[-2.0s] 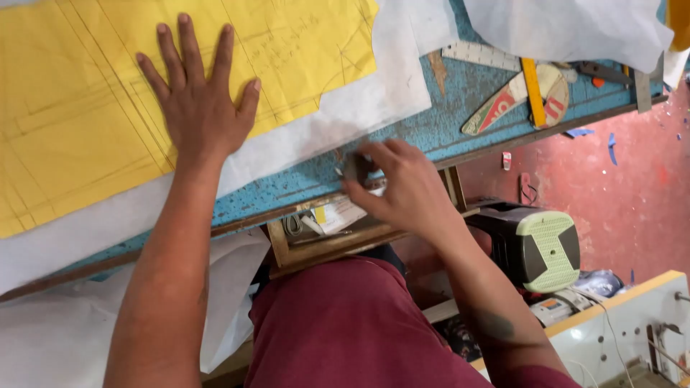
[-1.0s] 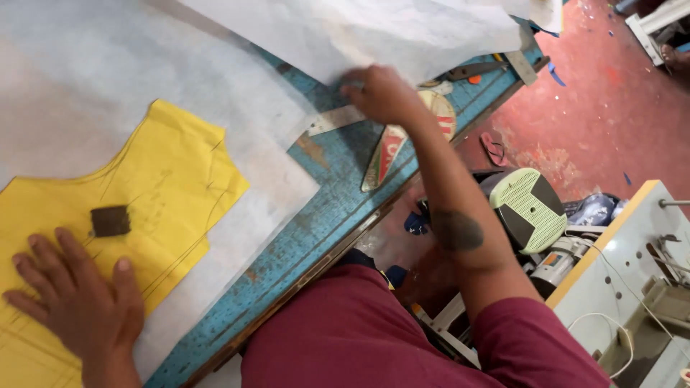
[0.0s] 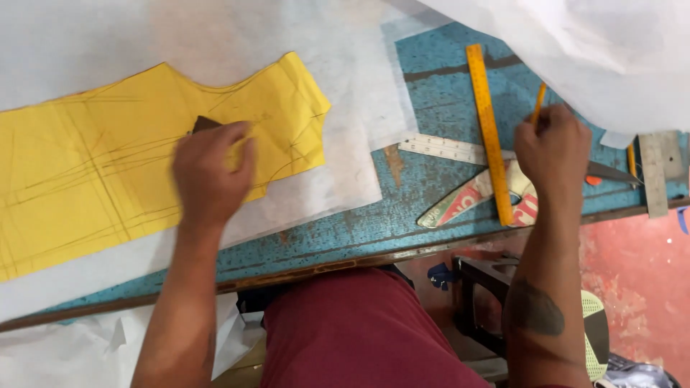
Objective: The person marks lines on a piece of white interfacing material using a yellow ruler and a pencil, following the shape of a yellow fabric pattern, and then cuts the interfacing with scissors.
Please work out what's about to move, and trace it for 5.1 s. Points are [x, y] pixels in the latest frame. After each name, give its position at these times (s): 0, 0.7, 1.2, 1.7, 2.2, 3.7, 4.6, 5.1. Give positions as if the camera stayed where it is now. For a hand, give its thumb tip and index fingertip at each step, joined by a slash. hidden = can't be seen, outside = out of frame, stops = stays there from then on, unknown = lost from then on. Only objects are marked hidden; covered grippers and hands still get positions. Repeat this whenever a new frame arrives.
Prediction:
yellow ruler: [489, 135] [471, 135] [283, 130] [300, 116] [300, 115] [304, 120] [264, 138] [278, 136]
yellow pencil: [538, 108] [528, 190] [361, 152] [333, 107] [335, 97] [416, 149] [333, 233] [299, 195]
left hand: [247, 139]/[248, 129] [264, 130]/[273, 98] [287, 146]/[260, 90] [318, 137]/[268, 67] [321, 133]/[268, 69] [313, 120]/[273, 73] [253, 146]/[259, 98] [250, 181]/[301, 109]
right hand: [532, 129]/[535, 130] [500, 201]/[513, 212] [365, 164]/[358, 145] [347, 114]/[333, 101] [345, 100]/[332, 89] [429, 156]/[414, 141] [336, 256]/[337, 232] [296, 206]/[305, 186]

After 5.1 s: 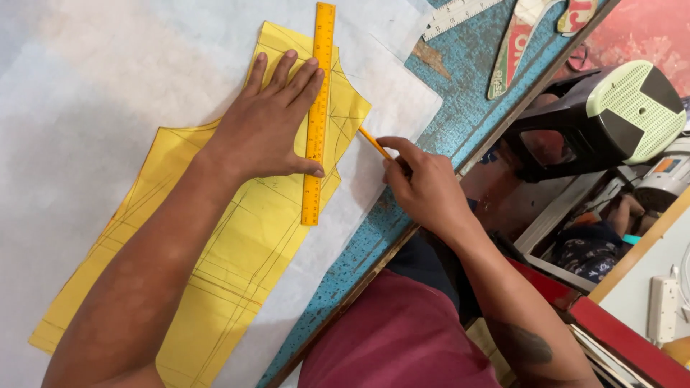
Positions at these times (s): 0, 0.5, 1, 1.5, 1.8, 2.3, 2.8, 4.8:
yellow pencil: [383, 151] [372, 115] [356, 95] [364, 170] [395, 125] [389, 109] [383, 105] [424, 222]
left hand: [324, 176]/[321, 70] [323, 175]/[321, 67] [329, 178]/[320, 67] [330, 177]/[320, 67] [327, 171]/[298, 70] [363, 161]/[292, 76] [357, 159]/[289, 78] unknown
right hand: [390, 161]/[378, 140] [365, 116]/[360, 91] [369, 111]/[360, 87] [377, 179]/[359, 163] [404, 132]/[388, 120] [387, 109]/[369, 103] [381, 106]/[362, 99] [443, 237]/[434, 227]

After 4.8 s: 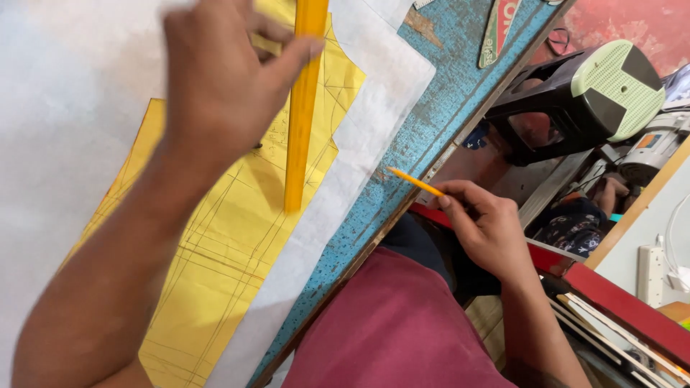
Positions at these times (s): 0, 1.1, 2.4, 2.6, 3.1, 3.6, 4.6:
yellow pencil: [425, 186] [364, 143] [364, 143] [363, 146] [365, 149] [366, 150] [368, 166]
right hand: [445, 200]/[436, 191] [371, 162]/[366, 142] [378, 157]/[365, 139] [379, 160]/[365, 143] [383, 162]/[367, 146] [387, 161]/[369, 148] [391, 177]/[375, 164]

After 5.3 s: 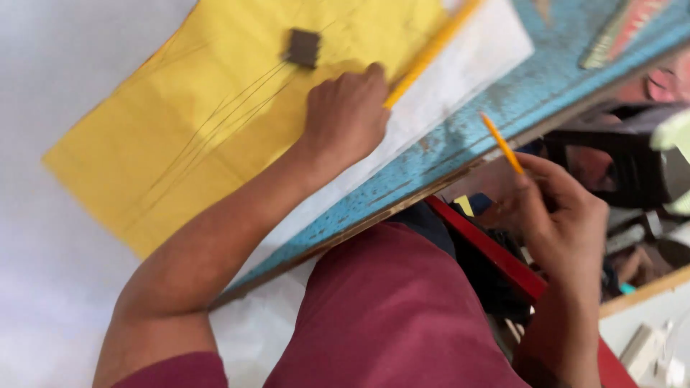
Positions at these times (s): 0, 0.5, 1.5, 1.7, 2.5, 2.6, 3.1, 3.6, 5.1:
yellow ruler: [423, 61] [327, 130] [326, 143] [328, 142] [327, 143] [327, 144] [323, 147] [286, 181] [235, 221]
yellow pencil: [507, 151] [535, 181] [402, 162] [403, 151] [398, 137] [397, 136] [312, 198] [288, 220] [226, 258]
left hand: [381, 111]/[371, 98] [301, 153]/[296, 139] [266, 198]/[343, 133] [268, 198]/[343, 134] [273, 204]/[347, 133] [273, 204]/[348, 133] [271, 198]/[345, 130] [227, 231]/[298, 174] [179, 271]/[238, 215]
right hand: [524, 178]/[512, 159] [551, 209]/[543, 191] [404, 181]/[410, 159] [403, 163]/[410, 146] [401, 143]/[402, 146] [402, 143]/[403, 153] [310, 225]/[318, 207] [296, 244]/[298, 246] [235, 270]/[237, 258]

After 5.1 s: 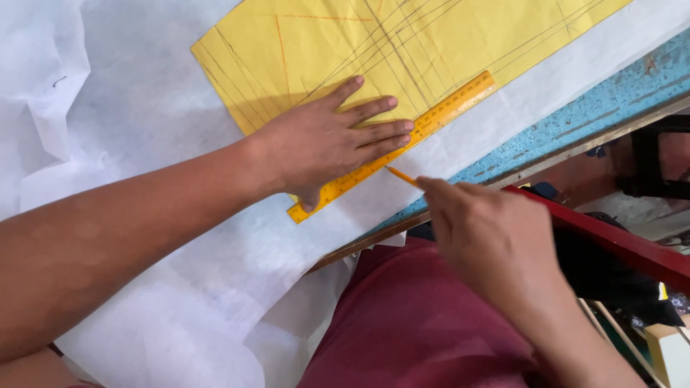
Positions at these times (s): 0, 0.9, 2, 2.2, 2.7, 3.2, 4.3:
yellow ruler: [392, 150] [395, 147] [427, 116] [386, 145] [292, 152] [236, 183] [238, 158]
yellow pencil: [412, 181] [386, 176] [668, 55] [627, 48] [528, 109] [437, 172] [264, 176]
left hand: [309, 209]/[409, 138] [303, 212]/[408, 137] [367, 142]/[391, 144] [362, 146]/[369, 139] [303, 163]/[289, 154] [286, 233]/[223, 179] [305, 217]/[222, 152]
right hand: [429, 193]/[421, 184] [404, 176]/[391, 170] outside [678, 48]/[659, 45] [571, 104]/[551, 101] [468, 172]/[453, 167] [282, 185]/[272, 172]

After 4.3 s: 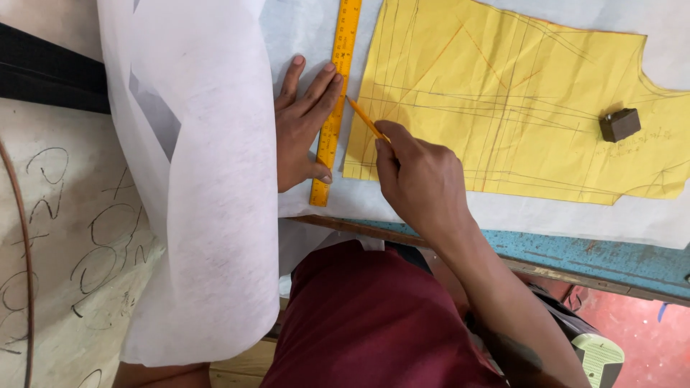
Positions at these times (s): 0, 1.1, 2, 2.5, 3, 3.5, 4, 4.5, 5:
yellow ruler: [336, 93] [322, 93] outside outside outside [644, 206] [589, 193] [567, 184] [569, 188]
yellow pencil: [373, 127] [543, 265] outside outside outside [660, 216] outside [598, 317] [565, 312]
yellow garment pattern: [534, 108] [534, 108] [534, 108] [534, 108] [588, 125] [649, 127] stops
left hand: [332, 182]/[338, 78] [321, 115]/[306, 84] [619, 211]/[651, 191] [653, 168]/[660, 169] [686, 178]/[675, 172] [643, 193]/[638, 194] [542, 206]/[619, 180] [496, 183]/[592, 187] [489, 187]/[591, 191]
right hand: [383, 145]/[379, 129] [556, 282]/[560, 272] outside outside outside [673, 221]/[664, 211] outside [603, 326]/[598, 312] [569, 318]/[562, 304]

